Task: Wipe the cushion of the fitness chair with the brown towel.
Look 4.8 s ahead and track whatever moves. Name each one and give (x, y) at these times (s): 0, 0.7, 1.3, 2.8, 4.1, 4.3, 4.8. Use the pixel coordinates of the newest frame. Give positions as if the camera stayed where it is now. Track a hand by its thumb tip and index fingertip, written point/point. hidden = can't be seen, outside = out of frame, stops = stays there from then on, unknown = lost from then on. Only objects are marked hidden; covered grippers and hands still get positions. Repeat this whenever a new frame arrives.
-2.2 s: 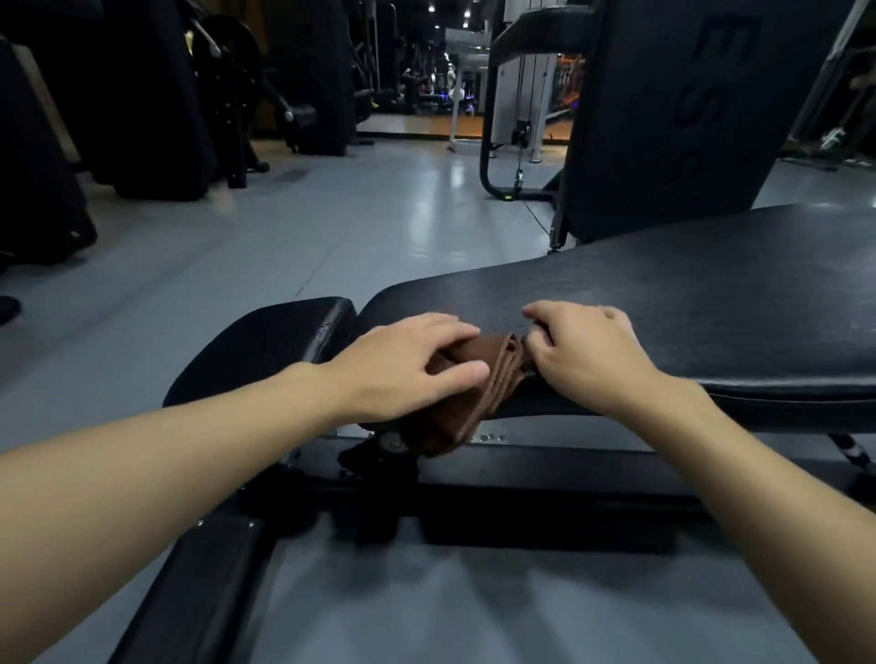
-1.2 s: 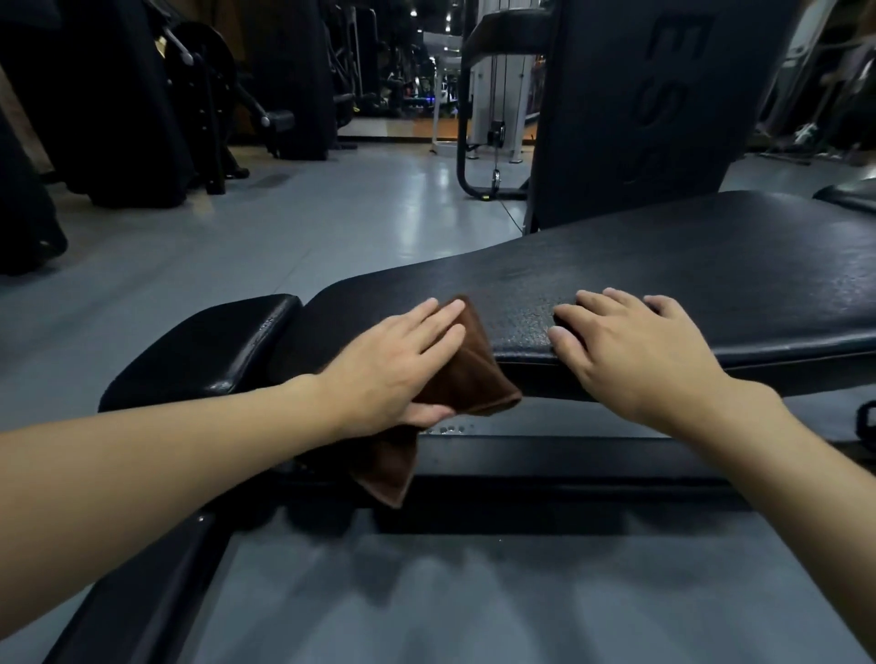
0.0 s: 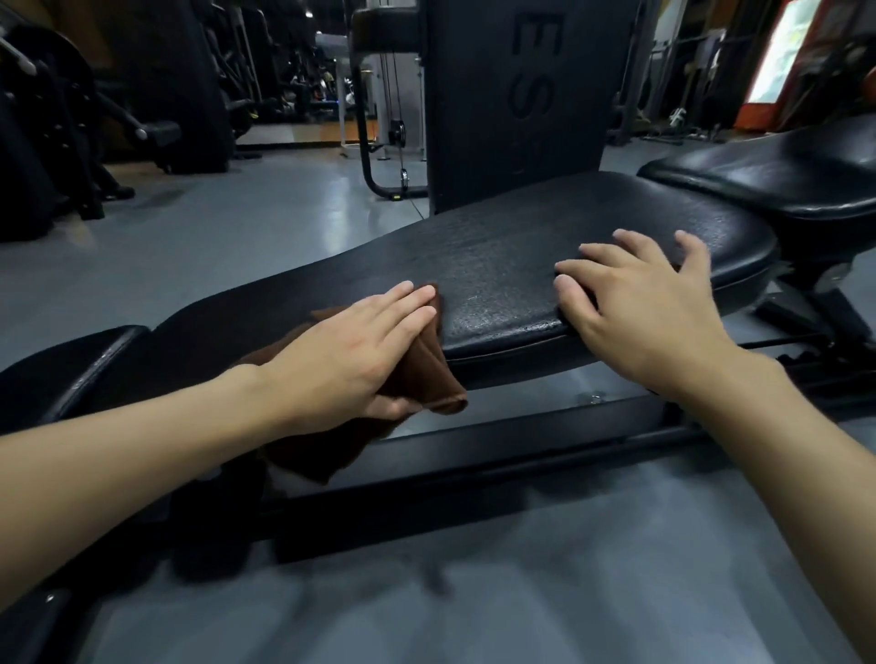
brown towel: (404, 383) (542, 359) (623, 337) (687, 262) (562, 219) (559, 222) (517, 231)
left hand: (424, 399)/(425, 306) (567, 379)/(582, 280) (657, 344)/(671, 244) (544, 247)/(526, 198) (506, 222)/(485, 192) (458, 228)/(430, 209) (408, 242)/(373, 236)
right hand: (569, 273)/(561, 273) (683, 240)/(644, 256) (791, 292)/(775, 230) (693, 211)/(738, 201) (521, 185)/(524, 190) (530, 185)/(548, 200) (492, 191)/(508, 208)

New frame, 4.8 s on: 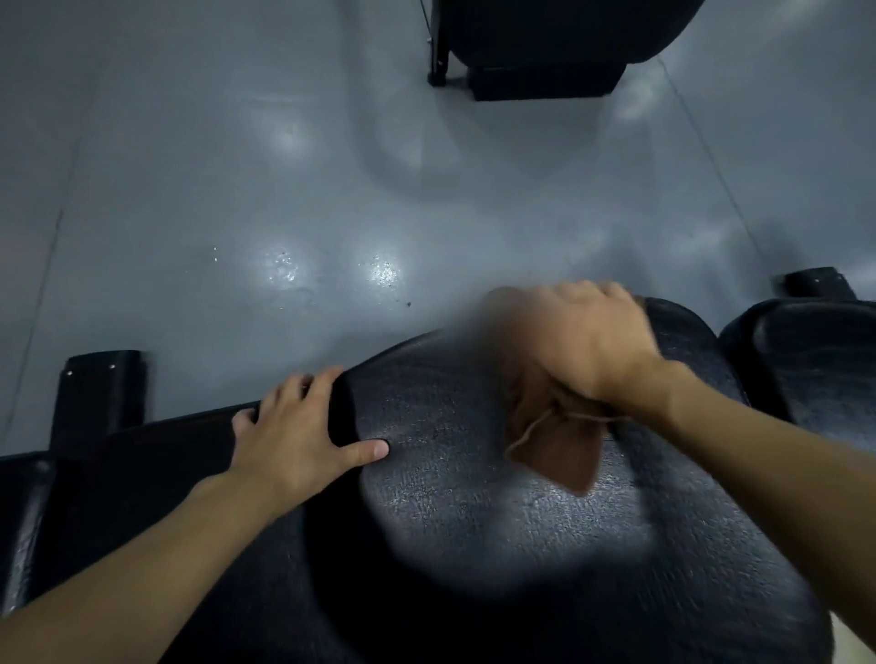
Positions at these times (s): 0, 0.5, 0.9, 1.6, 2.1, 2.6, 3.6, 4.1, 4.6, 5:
brown towel: (545, 404) (445, 424) (421, 429) (228, 503) (170, 512) (169, 504) outside outside outside outside
left hand: (391, 439)/(342, 359) (356, 458)/(311, 370) (260, 504)/(216, 417) (156, 575)/(111, 485) (66, 622)/(29, 513) (76, 617)/(28, 504) outside/(1, 571) outside outside outside
right hand: (527, 323)/(544, 309) (394, 356)/(416, 339) (383, 349)/(412, 347) (169, 436)/(227, 405) (129, 440)/(174, 426) (99, 452)/(128, 423) outside/(37, 650) outside outside outside

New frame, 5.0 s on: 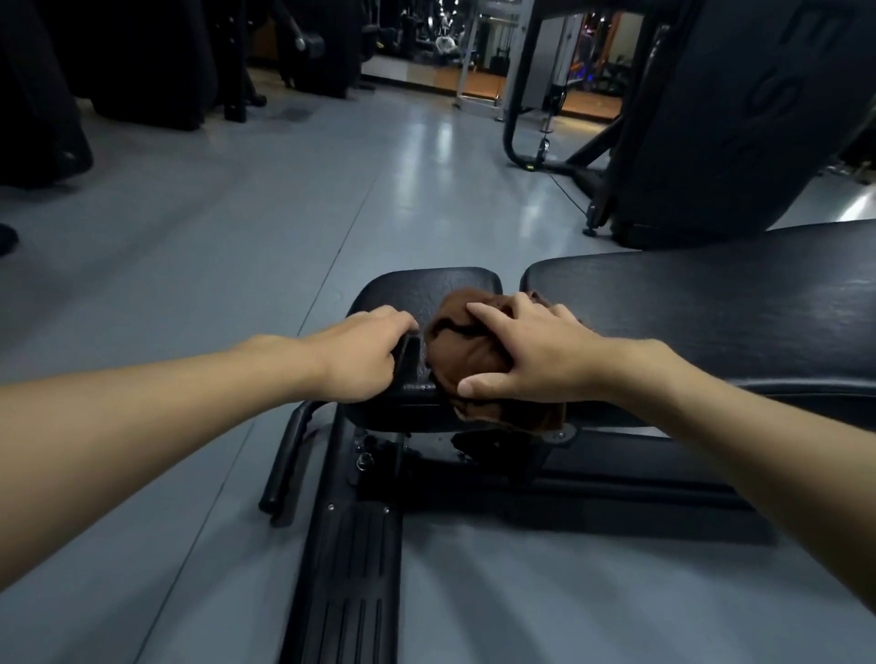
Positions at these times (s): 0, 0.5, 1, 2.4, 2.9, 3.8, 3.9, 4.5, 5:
brown towel: (476, 359) (485, 345) (457, 306) (426, 286) (397, 343) (365, 305) (364, 330) (385, 299) (390, 303)
left hand: (371, 353)/(414, 334) (368, 353)/(396, 330) (409, 408)/(412, 327) (387, 411)/(381, 342) (386, 411)/(358, 343) (380, 407)/(319, 303) (380, 407)/(309, 300) (380, 408)/(325, 305) (383, 410)/(313, 297)
right hand: (457, 385)/(472, 304) (476, 372)/(480, 310) (456, 319)/(444, 291) (413, 278)/(414, 269) (389, 375)/(386, 327) (354, 328)/(337, 306) (352, 354)/(333, 328) (369, 293)/(361, 280) (368, 319)/(364, 296)

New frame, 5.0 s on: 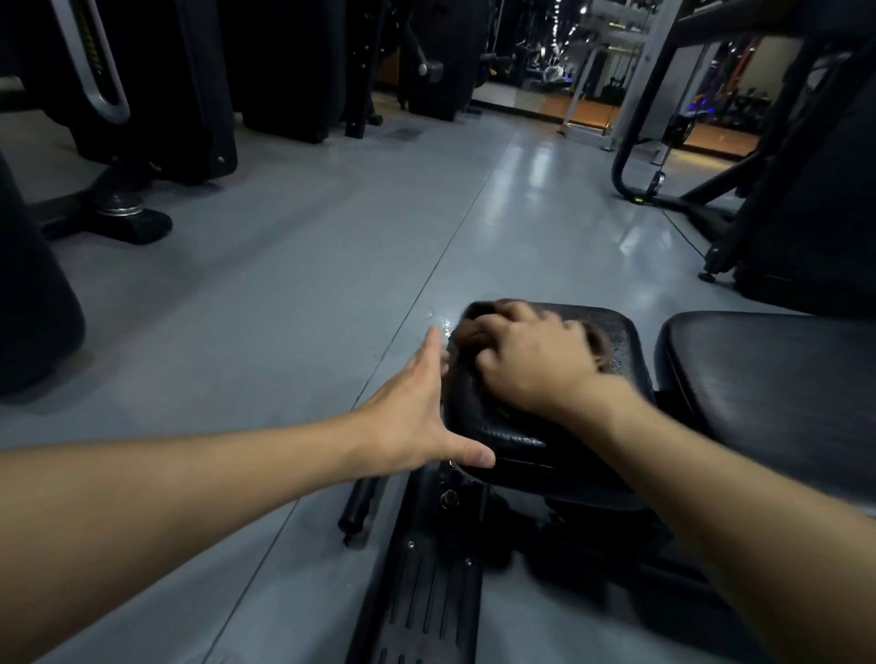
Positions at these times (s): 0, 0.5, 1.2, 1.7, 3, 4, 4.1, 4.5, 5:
brown towel: (509, 337) (567, 347) (552, 405) (596, 420) (606, 382) (549, 305) (501, 301) (507, 303) (599, 355)
left hand: (497, 460)/(433, 320) (495, 462)/(450, 329) (493, 463)/(462, 334) (514, 473)/(521, 384) (536, 479)/(534, 376) (495, 466)/(511, 356) stops
right hand: (485, 351)/(480, 324) (546, 358)/(542, 335) (535, 452)/(533, 405) (584, 461)/(610, 392) (601, 404)/(619, 358) (526, 299)/(538, 299) (479, 304)/(492, 304) (500, 301)/(506, 299) (590, 372)/(611, 360)

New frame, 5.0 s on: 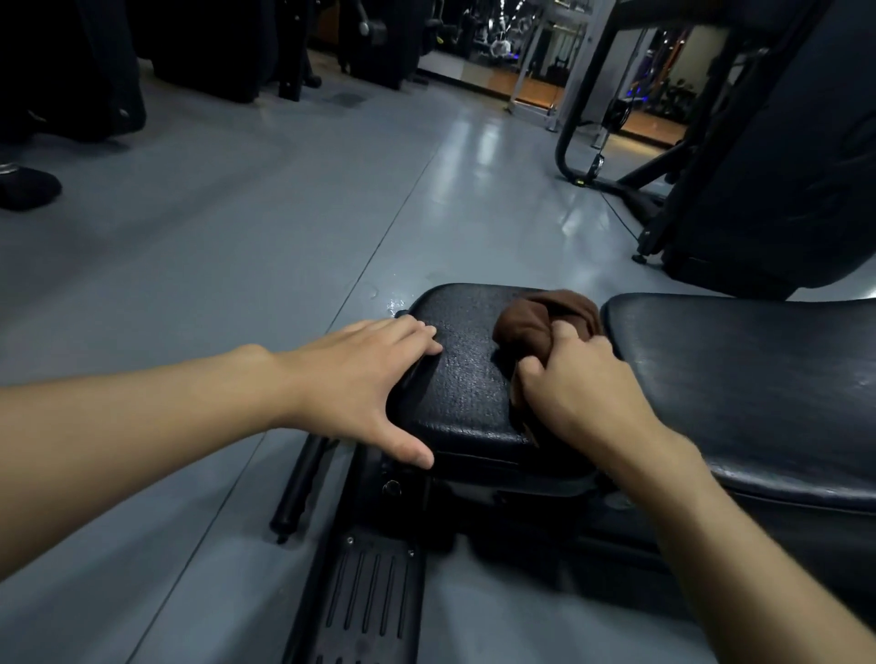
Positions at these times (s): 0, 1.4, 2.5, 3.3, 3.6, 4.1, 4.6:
brown towel: (542, 340) (407, 313) (438, 349) (463, 409) (466, 416) (537, 427) (579, 422)
left hand: (436, 465)/(448, 341) (386, 262)/(396, 245) (443, 321)/(444, 322) (490, 439)/(463, 376) (425, 506)/(470, 382) (527, 506)/(584, 407) (615, 496)/(612, 433)
right hand: (533, 357)/(553, 344) (381, 335)/(385, 311) (511, 310)/(503, 305) (562, 365)/(533, 323) (618, 375)/(592, 362) (650, 365)/(620, 339) (689, 370)/(648, 333)

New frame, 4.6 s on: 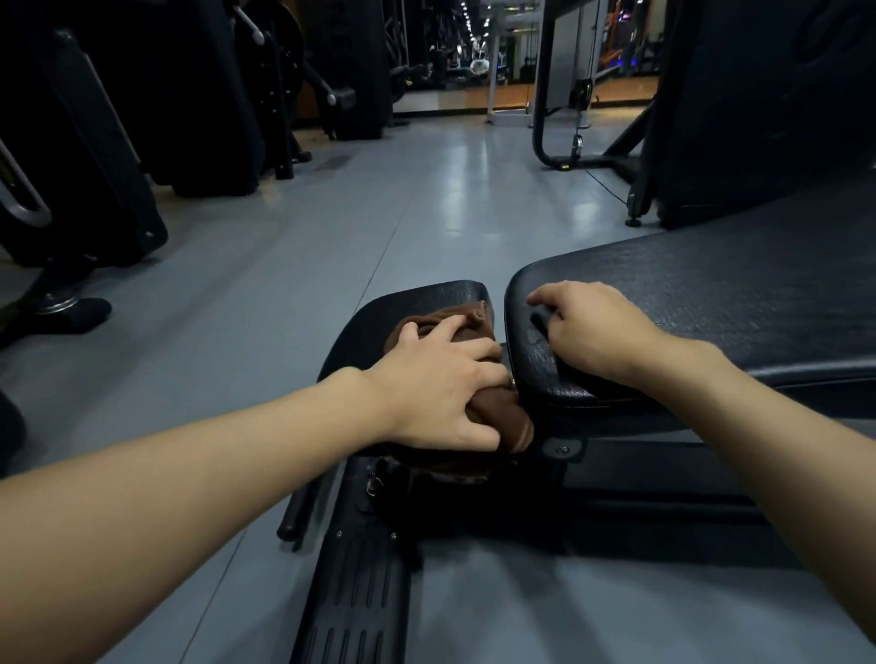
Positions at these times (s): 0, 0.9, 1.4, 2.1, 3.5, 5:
brown towel: (465, 383) (460, 387) (412, 308) (374, 317) (617, 281) (661, 283)
left hand: (496, 437)/(507, 387) (488, 375)/(506, 349) (414, 279)/(412, 251) (322, 342)/(344, 306) (528, 339)/(519, 315) (543, 313)/(552, 312)
right hand: (557, 316)/(526, 294) (552, 320)/(520, 314) (486, 302)/(462, 285) (366, 327)/(365, 296) (542, 293)/(552, 271) (604, 265)/(620, 247)

